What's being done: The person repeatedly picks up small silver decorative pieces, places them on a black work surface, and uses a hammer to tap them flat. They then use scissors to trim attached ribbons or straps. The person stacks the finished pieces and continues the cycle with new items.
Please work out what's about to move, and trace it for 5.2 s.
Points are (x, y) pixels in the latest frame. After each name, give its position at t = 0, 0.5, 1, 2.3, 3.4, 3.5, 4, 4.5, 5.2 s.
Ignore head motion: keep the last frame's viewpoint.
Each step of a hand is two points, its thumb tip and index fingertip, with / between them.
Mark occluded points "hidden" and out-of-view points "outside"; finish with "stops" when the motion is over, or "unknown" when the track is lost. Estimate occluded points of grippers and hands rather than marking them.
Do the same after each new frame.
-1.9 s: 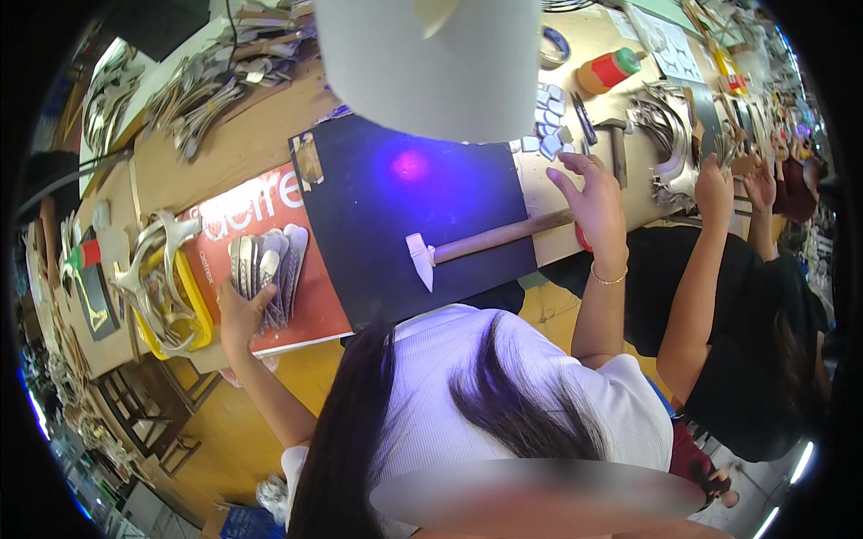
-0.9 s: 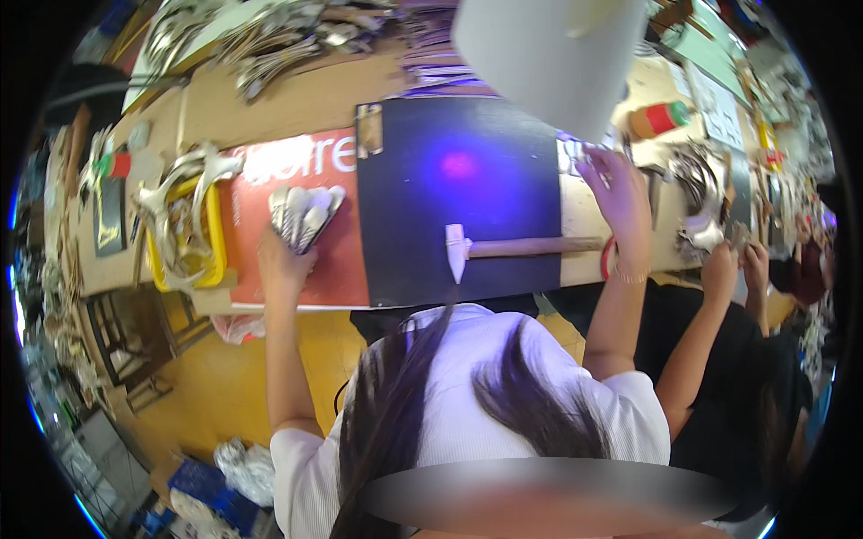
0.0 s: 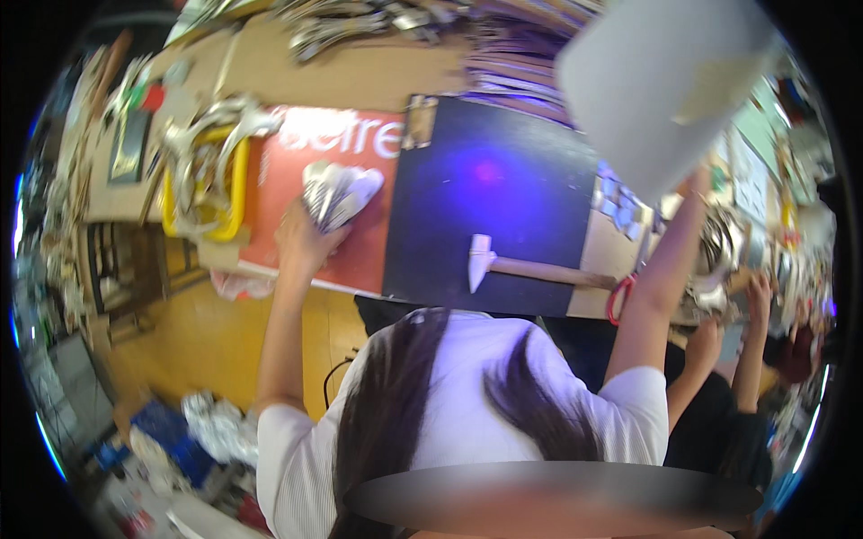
bundle of braided silver straps: (337, 193) (334, 206) (348, 208) (401, 180) (391, 198) (398, 196) (423, 188) (452, 224) (428, 202)
rubber band: hidden hidden hidden (481, 175) (467, 208) (482, 218) (496, 201) (531, 208) (451, 218)
left hand: (340, 227)/(307, 202) (334, 223)/(320, 209) (358, 229)/(341, 201) (396, 212)/(422, 163) (358, 221)/(398, 200) (374, 208)/(407, 197) (432, 234)/(436, 185) (451, 253)/(452, 187) (424, 212)/(438, 171)
right hand: (666, 129)/(672, 135) (529, 177)/(528, 162) (359, 242)/(350, 228) (466, 176)/(474, 132) (531, 236)/(537, 226) (555, 251)/(559, 245) (582, 192)/(570, 159) (498, 243)/(531, 147) (485, 256)/(490, 245)

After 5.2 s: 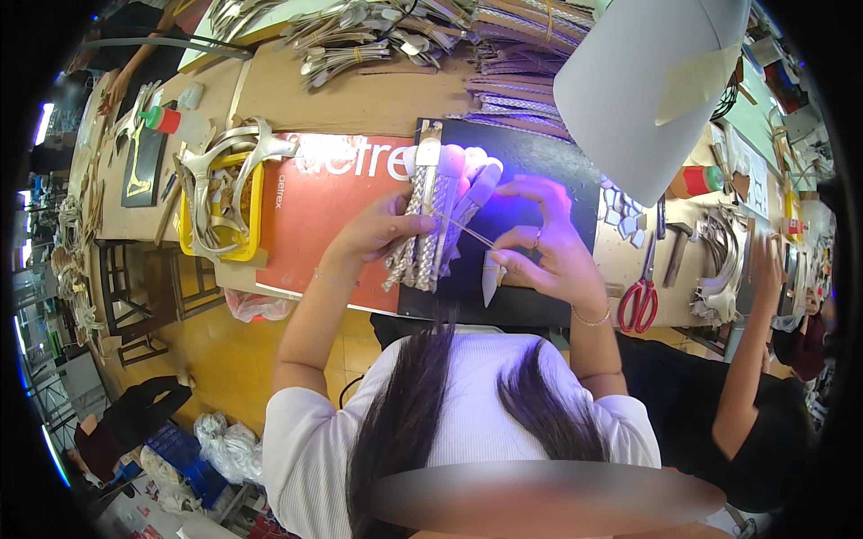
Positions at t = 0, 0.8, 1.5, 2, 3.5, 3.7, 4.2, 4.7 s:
bundle of braided silver straps: (438, 216) (456, 196) (458, 201) (456, 205) (463, 198) (497, 223) (683, 278) (691, 283)
rubber band: (461, 228) (462, 206) (462, 195) (461, 197) hidden hidden hidden hidden
left hand: (435, 224)/(446, 186) (435, 191)/(453, 181) (455, 208)/(458, 187) (464, 211)/(458, 192) (477, 241)/(470, 207) (475, 233)/(475, 189) (479, 215)/(473, 172) (476, 209)/(470, 175)
right hand: (495, 263)/(499, 252) (443, 235)/(469, 184) (484, 205)/(473, 188) (486, 208)/(471, 194) (463, 266)/(484, 199) (504, 257)/(511, 213) (687, 301)/(710, 285) (660, 274)/(683, 261)

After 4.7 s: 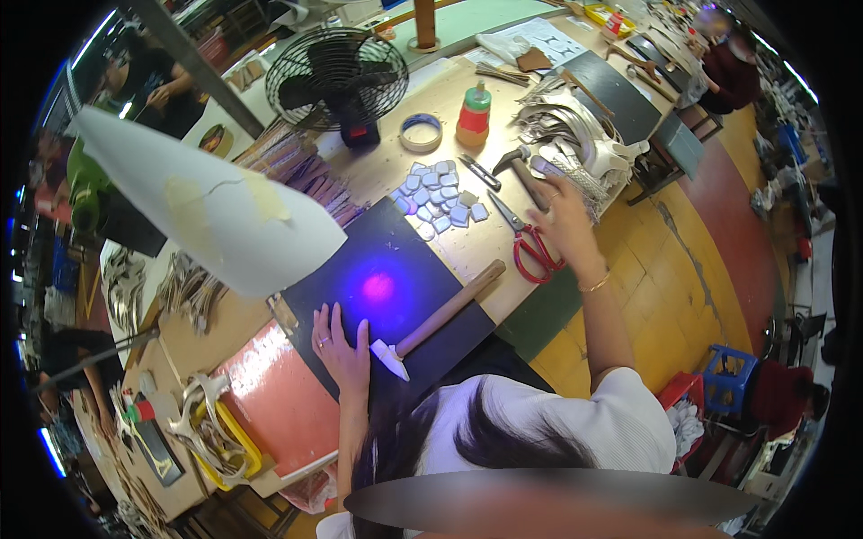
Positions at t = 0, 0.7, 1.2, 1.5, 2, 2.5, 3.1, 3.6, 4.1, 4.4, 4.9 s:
left hand: (358, 322)/(332, 306) (355, 305)/(338, 295) (360, 305)/(343, 294) (338, 317)/(323, 303) (142, 274)/(125, 286) (123, 249)/(100, 256) (132, 276)/(112, 284) (125, 278)/(110, 286) stops
right hand: (530, 213)/(536, 182) (410, 348)/(392, 323) (413, 343)/(396, 322) (418, 343)/(402, 321) (440, 341)/(423, 318) (463, 342)/(444, 329) (471, 334)/(458, 321) (466, 355)/(456, 327) (469, 353)/(456, 328) (465, 355)/(455, 328) (469, 356)/(464, 329)

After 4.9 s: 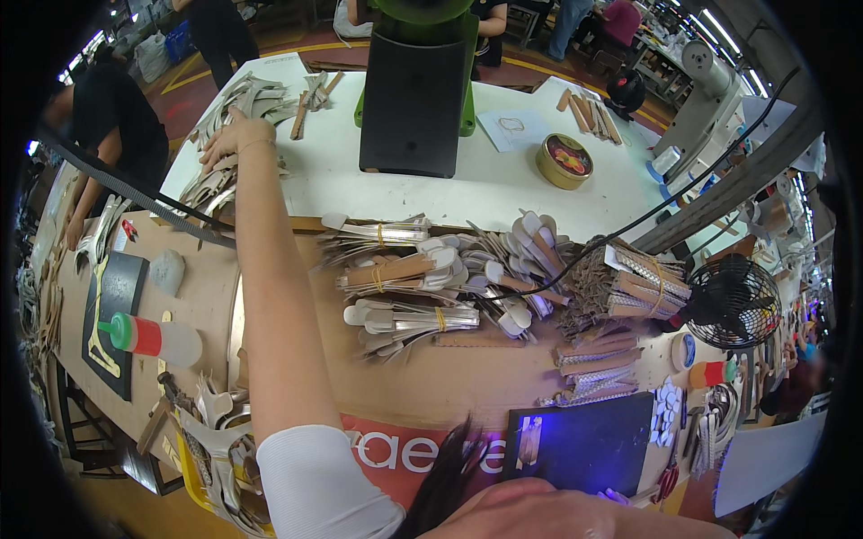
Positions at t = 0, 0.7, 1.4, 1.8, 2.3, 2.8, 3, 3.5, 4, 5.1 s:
white-headed hammer with wooden handle: (625, 505) (625, 505) (625, 505) (625, 505) (625, 505) (631, 503) (665, 482) (665, 482) (643, 483) (664, 521)
stack of silver sandal uppers: (240, 135) (237, 136) (201, 96) (154, 31) (56, 393) outside (559, 534) (544, 498) (534, 519) (534, 519)
silver Y-shaped sandal upper: (318, 437) (318, 437) (318, 437) (318, 437) (318, 437) (318, 437) (318, 437) (318, 437) (318, 437) (559, 512)
left hand: (256, 126)/(227, 109) (244, 137)/(226, 106) (193, 138)/(170, 110) (157, 66)/(123, 39) unknown
right hand: (574, 525)/(585, 505) (586, 512)/(593, 501) (570, 512)/(580, 505) (564, 522)/(577, 500) (571, 509)/(584, 489) (599, 487)/(610, 475) (660, 461)/(665, 453) (657, 464)/(661, 457) (638, 475)/(647, 467) outside/(601, 526)

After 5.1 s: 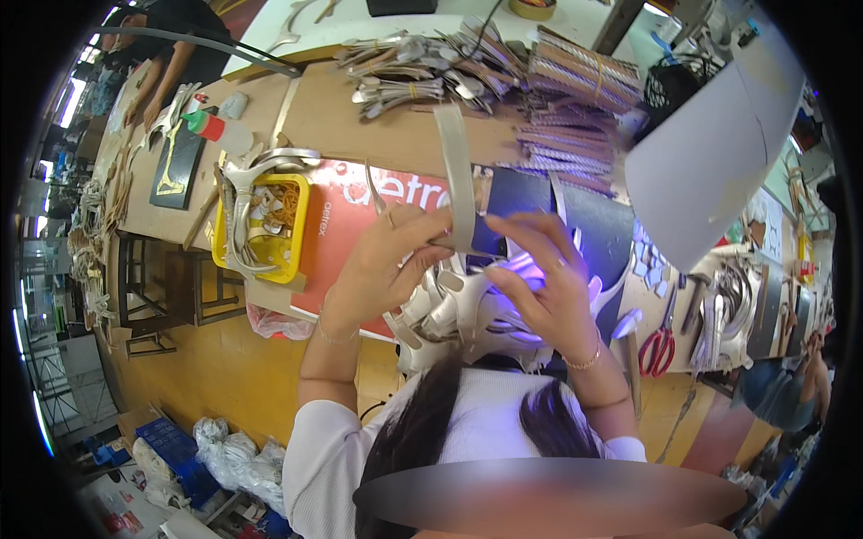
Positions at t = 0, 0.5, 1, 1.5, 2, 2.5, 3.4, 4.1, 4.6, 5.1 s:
stack of silver sandal uppers: (485, 307) (485, 307) (485, 307) (485, 307) (485, 307) (485, 307) (485, 307) (485, 307) (512, 291) (479, 292)
silver Y-shaped sandal upper: (458, 202) (427, 195) (467, 220) (524, 285) (559, 265) (576, 245) (580, 262) (574, 360) (545, 376) (533, 266)
silver Y-shaped sandal upper: (287, 34) (287, 34) (287, 34) (287, 34) (287, 34) (287, 34) outside (511, 138) (495, 287) hidden
left hand: (445, 252)/(457, 209) (405, 197)/(382, 132) (456, 233)/(449, 171) (488, 322)/(511, 270) (474, 346)/(507, 288) (330, 61)/(324, 58) outside (369, 198)/(334, 154) (478, 330)/(471, 293) (473, 336)/(475, 320)
right hand: (493, 273)/(498, 226) (545, 256)/(541, 237) (536, 250)/(534, 218) (519, 252)/(517, 217) (553, 257)/(543, 231) (578, 256)/(571, 246) (580, 268)/(575, 262) (607, 339)/(621, 284) (682, 356)/(682, 337) (514, 220)/(522, 220)

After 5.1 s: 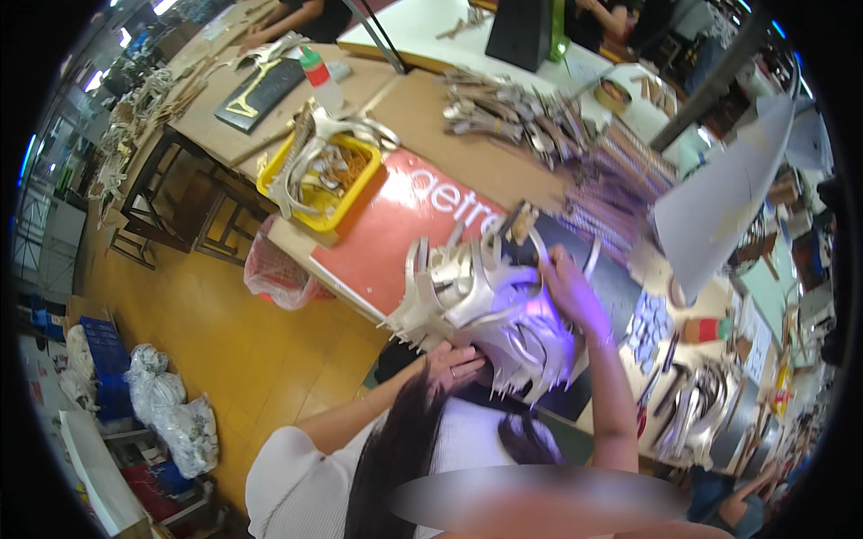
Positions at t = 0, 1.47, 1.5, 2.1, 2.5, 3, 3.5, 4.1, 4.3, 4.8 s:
stack of silver sandal uppers: (485, 317) (413, 220) stops
silver Y-shaped sandal upper: (546, 303) (525, 339) stops
single braided strap: hidden hidden hidden hidden hidden (556, 322) (552, 321) (538, 324) (550, 324) (566, 344)
left hand: (470, 350)/(472, 341) (512, 316)/(524, 285) (530, 332)/(543, 304) (545, 307)/(558, 298) (544, 308)/(559, 296) (539, 302)/(553, 292) (544, 308)/(556, 295) (563, 300)/(559, 291) (576, 297)/(570, 296) (581, 311)/(587, 301)
right hand: (543, 259)/(548, 263) (547, 321)/(550, 317) (549, 321)/(552, 316) (609, 223)/(616, 217) (603, 222)/(609, 214) (554, 328)/(559, 310) (550, 341)/(556, 313) (611, 373)/(625, 356) (617, 432)/(636, 423) (633, 425)/(646, 430)

